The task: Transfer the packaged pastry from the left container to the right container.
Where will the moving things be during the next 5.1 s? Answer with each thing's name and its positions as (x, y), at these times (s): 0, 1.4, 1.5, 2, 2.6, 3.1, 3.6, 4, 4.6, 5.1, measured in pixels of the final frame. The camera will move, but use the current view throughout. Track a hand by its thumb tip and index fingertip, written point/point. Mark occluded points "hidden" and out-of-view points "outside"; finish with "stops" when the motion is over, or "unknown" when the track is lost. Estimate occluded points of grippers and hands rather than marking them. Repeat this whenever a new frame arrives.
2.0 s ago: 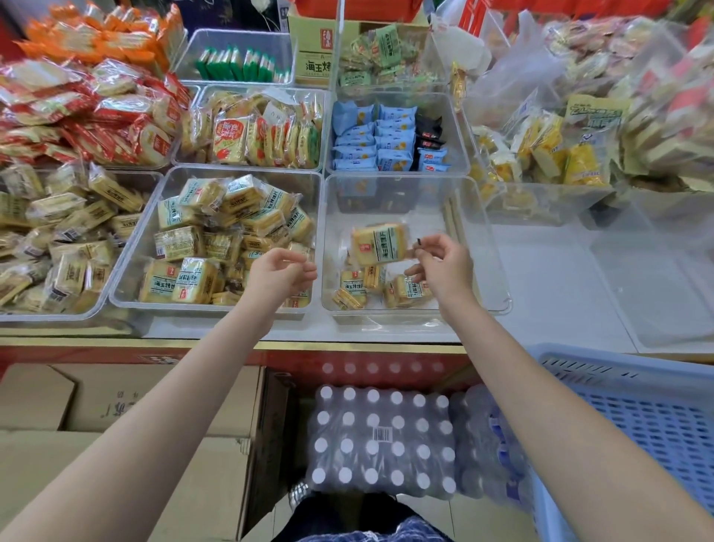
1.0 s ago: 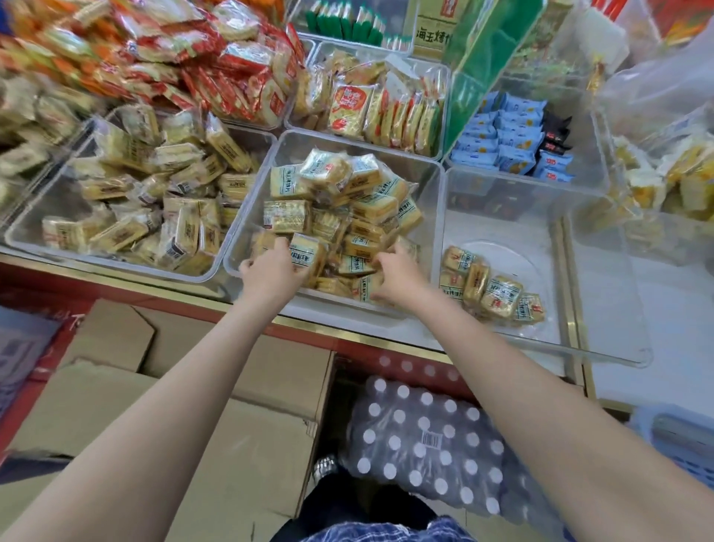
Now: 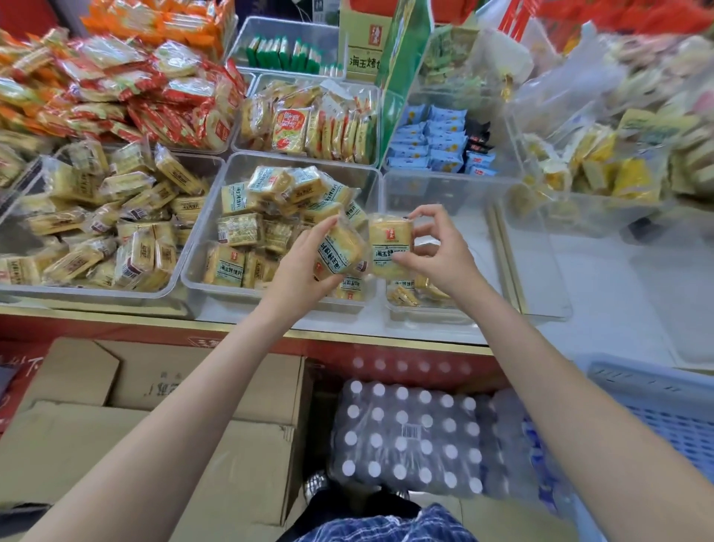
wrapped yellow pastry: (340, 249) (407, 254) (408, 251) (383, 239) (434, 265) hidden hidden hidden hidden hidden
wrapped yellow pastry: (390, 246) (458, 260) (460, 258) (453, 253) (473, 291) hidden hidden hidden hidden hidden
wrapped yellow pastry: hidden hidden hidden hidden (366, 252) (366, 252) (348, 258) (329, 250) (333, 259) (367, 256)
left hand: (346, 273)/(335, 213) (403, 267)/(398, 223) (404, 266)/(399, 224) (371, 247)/(359, 248) (416, 271)/(427, 271) (350, 278)/(358, 264) (265, 279)/(251, 282) (304, 270)/(301, 241) (303, 269)/(300, 253) (341, 280)/(343, 276)
right hand: (391, 253)/(408, 220) (454, 271)/(477, 243) (460, 266)/(482, 243) (471, 253)/(480, 251) (504, 275)/(489, 258) (449, 252)/(434, 243) (347, 277)/(345, 238) (340, 240)/(334, 229) (362, 251)/(364, 249) (410, 249)/(412, 253)

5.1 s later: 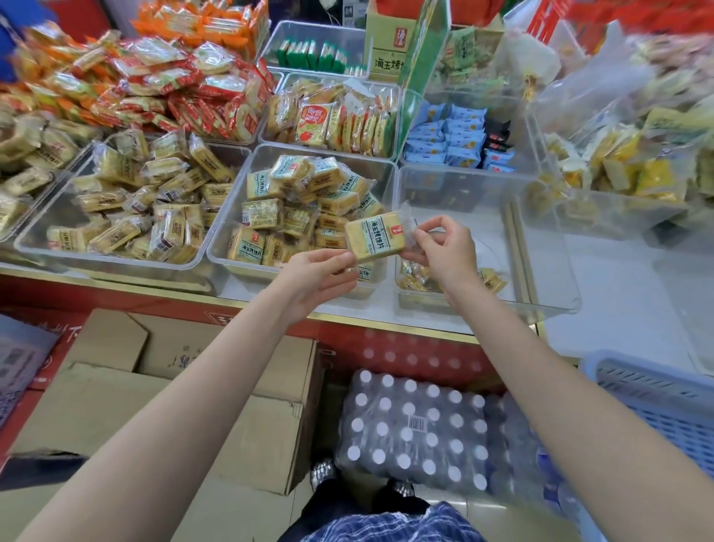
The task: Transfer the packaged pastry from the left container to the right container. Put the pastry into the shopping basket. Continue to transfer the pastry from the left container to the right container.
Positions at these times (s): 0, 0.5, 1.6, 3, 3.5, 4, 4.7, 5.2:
wrapped yellow pastry: hidden hidden hidden (404, 255) (538, 305) (698, 435) hidden hidden
left hand: (351, 258)/(352, 255) (361, 262)/(356, 261) (253, 266)/(259, 261) (376, 245)/(381, 236) (502, 280)/(500, 287) (635, 390)/(638, 387) (540, 336)/(534, 320) (284, 270)/(284, 254)
right hand: (418, 232)/(418, 234) (425, 254)/(426, 249) (327, 243)/(330, 243) (425, 252)/(422, 248) (546, 324)/(556, 303) (700, 453)/(708, 455) (638, 341)/(630, 331) (369, 244)/(370, 237)

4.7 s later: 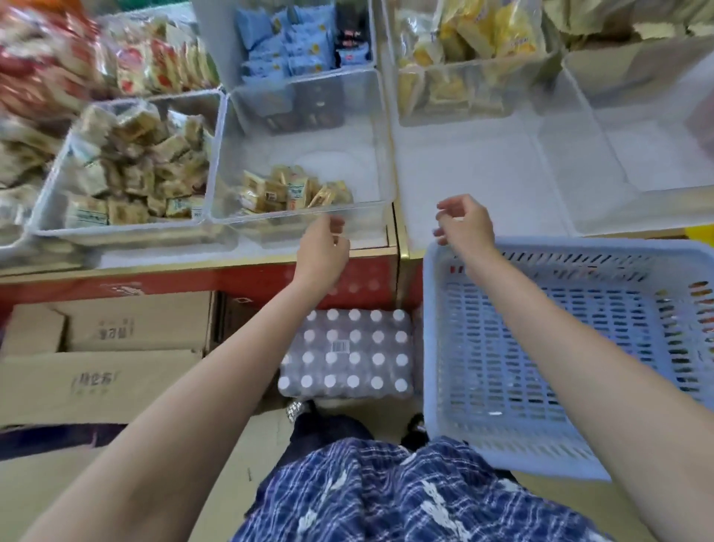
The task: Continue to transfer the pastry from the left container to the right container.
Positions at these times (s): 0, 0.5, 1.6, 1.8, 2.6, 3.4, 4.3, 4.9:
wrapped yellow pastry: hidden hidden (122, 179) (121, 184) (102, 190) (104, 179) (114, 198) (124, 207)
wrapped yellow pastry: hidden hidden (134, 165) (140, 165) (164, 169) (153, 164) (154, 201) (190, 188)
left hand: (339, 233)/(340, 219) (100, 228)/(106, 213) (125, 183)/(123, 163) (127, 193)/(111, 162) (109, 214)/(72, 171) (94, 193)/(92, 178) (115, 218)/(122, 193) (119, 226)/(107, 181)
right hand: (447, 216)/(439, 208) (173, 183)/(174, 176) (135, 171)/(153, 167) (140, 186)/(161, 161) (160, 202)/(175, 163) (156, 177)/(156, 146) (133, 220)/(173, 178) (182, 216)/(188, 161)

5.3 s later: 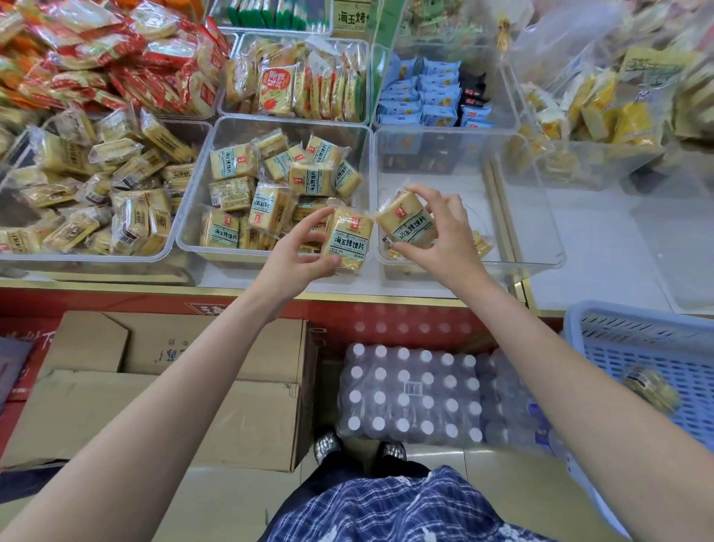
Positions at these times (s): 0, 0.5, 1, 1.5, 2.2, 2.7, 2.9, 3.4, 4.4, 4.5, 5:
wrapped yellow pastry: (348, 239) (346, 220) (400, 204) (442, 215) hidden hidden hidden hidden hidden hidden hidden
wrapped yellow pastry: (406, 220) (424, 214) (444, 210) (472, 215) hidden hidden hidden hidden hidden hidden hidden
wrapped yellow pastry: (270, 208) (270, 208) (270, 208) (270, 208) (270, 208) (277, 209) (299, 211) (323, 212) (330, 237) stops
left hand: (341, 257)/(336, 205) (341, 241)/(331, 201) (392, 219)/(390, 188) (430, 228)/(438, 197) (252, 240)/(240, 214) (232, 230)/(217, 199) (279, 222)/(277, 207) (305, 226)/(306, 212) (305, 254)/(298, 254) (304, 252)/(295, 255) (298, 248)/(291, 251)
right hand: (392, 243)/(403, 188) (417, 227)/(420, 218) (463, 219)/(458, 201) (491, 221)/(489, 211) (337, 204)/(329, 186) (269, 215)/(272, 188) (300, 221)/(297, 186) (322, 213)/(325, 184) (360, 241)/(360, 235) (365, 244)/(366, 239) (367, 242)/(367, 238)

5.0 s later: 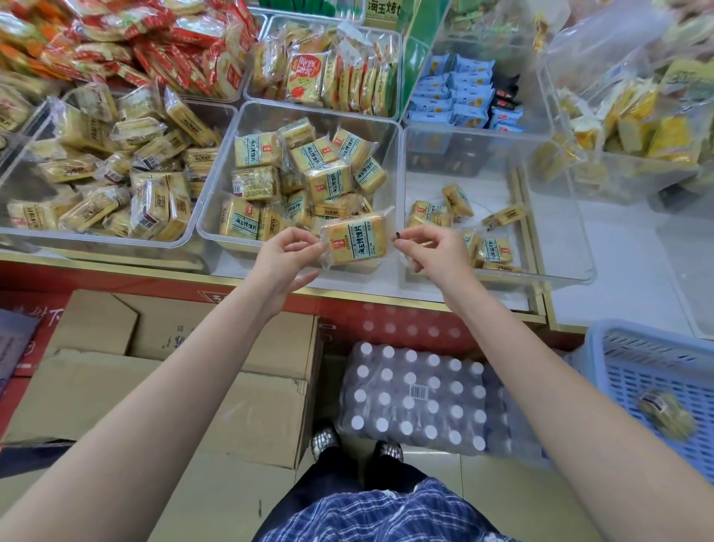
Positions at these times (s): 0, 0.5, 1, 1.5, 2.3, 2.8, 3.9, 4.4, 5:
wrapped yellow pastry: (355, 240) (362, 229) (439, 217) hidden hidden hidden hidden hidden hidden
wrapped yellow pastry: hidden hidden hidden (328, 246) (330, 238) (368, 221) (378, 250) (378, 258) (376, 260)
left hand: (324, 245)/(318, 247) (338, 235)/(330, 210) (330, 231)/(334, 214) (295, 236)/(284, 223) (284, 234)/(274, 231) (318, 213)/(327, 194) (347, 238)/(344, 244) (340, 242)/(345, 244) (343, 236)/(347, 238)
right hand: (396, 243)/(396, 239) (388, 232)/(396, 205) (443, 225)/(460, 217) (404, 202)/(402, 194) (332, 253)/(327, 231) (371, 231)/(381, 204) (408, 238)/(411, 232) (406, 241)/(410, 229) (411, 246)/(418, 245)

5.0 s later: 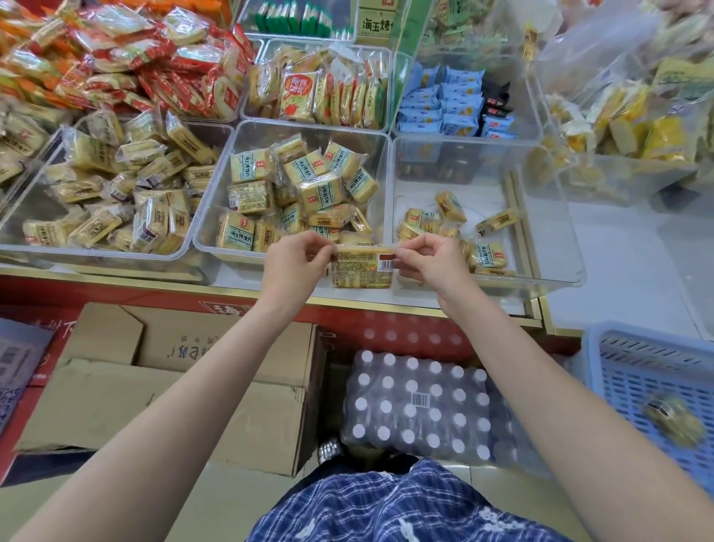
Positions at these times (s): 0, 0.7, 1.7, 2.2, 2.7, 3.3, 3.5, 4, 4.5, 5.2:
wrapped yellow pastry: (363, 267) (367, 230) (443, 227) (427, 216) stops
wrapped yellow pastry: hidden hidden hidden hidden (313, 197) (329, 225) (324, 226) (317, 250) (347, 249) (329, 244)
wrapped yellow pastry: hidden hidden hidden hidden hidden (339, 252) (344, 252) (386, 261) (397, 247) (378, 242)
left hand: (327, 245)/(333, 246) (322, 219)/(340, 233) (312, 247)/(315, 232) (280, 250)/(258, 245) (280, 250)/(256, 223) (316, 238)/(288, 197) (315, 235)/(313, 223) (301, 265)/(304, 255) (337, 271)/(331, 260) (333, 273)/(313, 229)
right hand: (394, 253)/(401, 252) (407, 226)/(411, 232) (445, 241)/(464, 222) (354, 213)/(354, 191) (322, 226)/(307, 178) (332, 260)/(320, 202) (338, 267)/(325, 196) (376, 264)/(389, 238) (384, 261)/(404, 213) (368, 251)/(387, 233)

